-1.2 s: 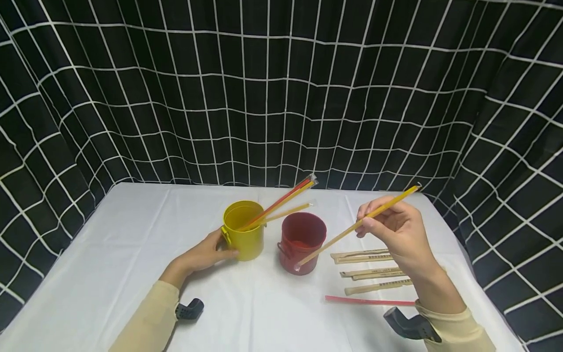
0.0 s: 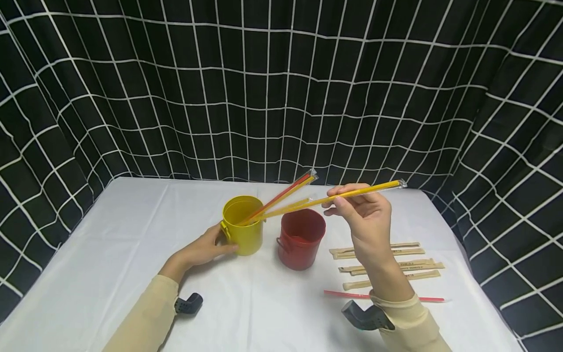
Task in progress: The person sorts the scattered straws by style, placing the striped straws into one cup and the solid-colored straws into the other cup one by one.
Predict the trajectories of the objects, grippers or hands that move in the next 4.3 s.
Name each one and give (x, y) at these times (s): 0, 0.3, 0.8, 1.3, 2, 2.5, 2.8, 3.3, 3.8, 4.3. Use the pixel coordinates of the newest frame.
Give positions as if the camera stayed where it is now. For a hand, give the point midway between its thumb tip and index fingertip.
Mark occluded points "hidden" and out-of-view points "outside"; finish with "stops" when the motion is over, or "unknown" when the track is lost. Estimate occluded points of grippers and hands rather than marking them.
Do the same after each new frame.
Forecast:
yellow plastic straw: (335, 198) (317, 199) (299, 200) (291, 202) (278, 201) stops
right hand: (341, 195) (329, 194) (315, 195) (309, 194) (294, 197) (305, 199) (316, 204) (327, 213) (339, 229) (354, 256)

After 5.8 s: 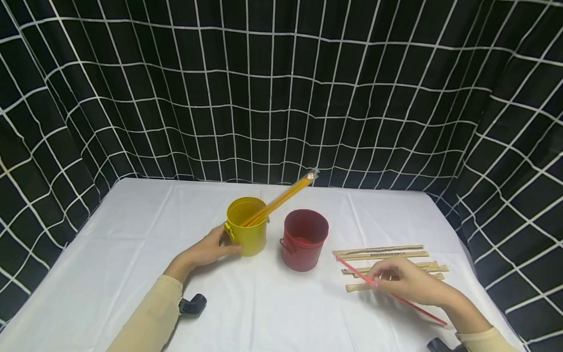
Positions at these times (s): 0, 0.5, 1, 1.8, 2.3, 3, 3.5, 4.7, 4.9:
red plastic straw: (390, 291) (381, 262) (362, 239) (343, 216) (328, 199) (319, 196) (300, 206) (291, 213) (289, 213)
right hand: (374, 273) (379, 241) (369, 224) (353, 205) (338, 195) (327, 194) (313, 203) (302, 209) (301, 209)

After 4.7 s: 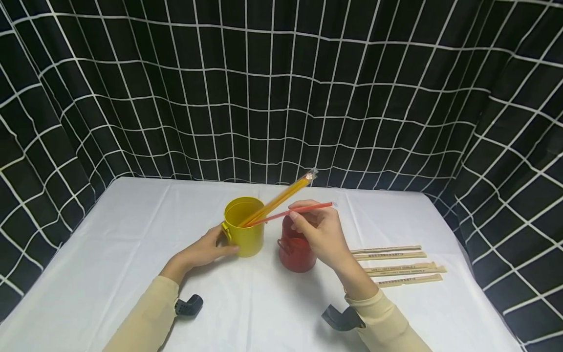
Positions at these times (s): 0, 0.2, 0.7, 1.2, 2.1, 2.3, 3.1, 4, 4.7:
red plastic straw: (289, 213) (288, 213) (280, 212) (280, 208) stops
right hand: (301, 209) (299, 210) (303, 203) (313, 201) (325, 194) (328, 193) (347, 185) (371, 210) (371, 224)

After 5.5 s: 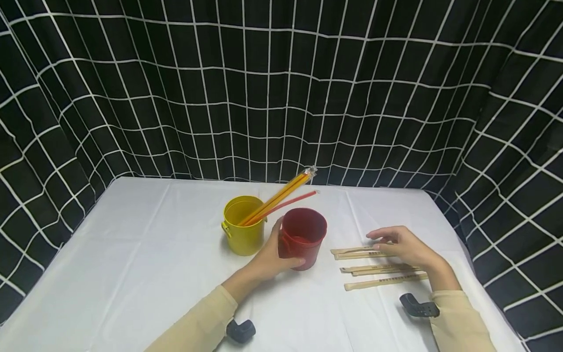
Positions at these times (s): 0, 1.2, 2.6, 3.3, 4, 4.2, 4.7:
brown paper-wrapped straw: (371, 248) (375, 250) (414, 192) (411, 195) (368, 193) (355, 199) (338, 208)
right hand: (374, 235) (373, 242) (407, 194) (403, 195) (370, 192) (359, 197) (342, 207)

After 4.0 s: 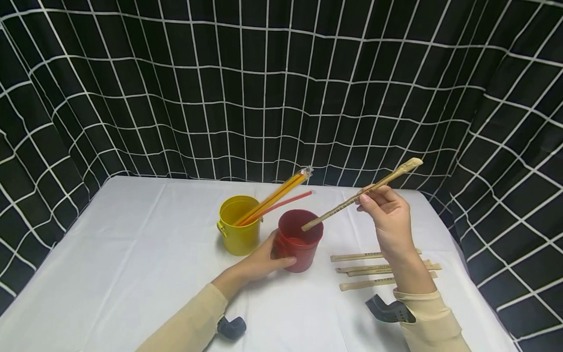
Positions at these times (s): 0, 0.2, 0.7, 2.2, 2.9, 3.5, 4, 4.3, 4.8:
brown paper-wrapped straw: (363, 194) (351, 199) (334, 208) (325, 220) stops
brown paper-wrapped straw: (376, 255) (376, 255) (376, 255) (376, 255) (376, 255) (373, 257) (374, 258) (374, 259) (379, 243)
right hand: (365, 193) (355, 197) (338, 207) (355, 224) (369, 242) (369, 248) (372, 250) (372, 250) (376, 236)

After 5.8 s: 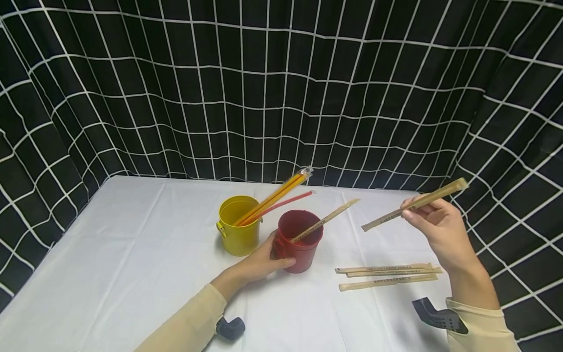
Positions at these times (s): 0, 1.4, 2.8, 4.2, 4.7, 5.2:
brown paper-wrapped straw: (415, 204) (327, 225) stops
brown paper-wrapped straw: (384, 268) (384, 268) (384, 268) (383, 273) (384, 261) (389, 255)
right hand: (404, 207) (341, 225) (361, 231) (377, 263) (378, 252) (379, 243)

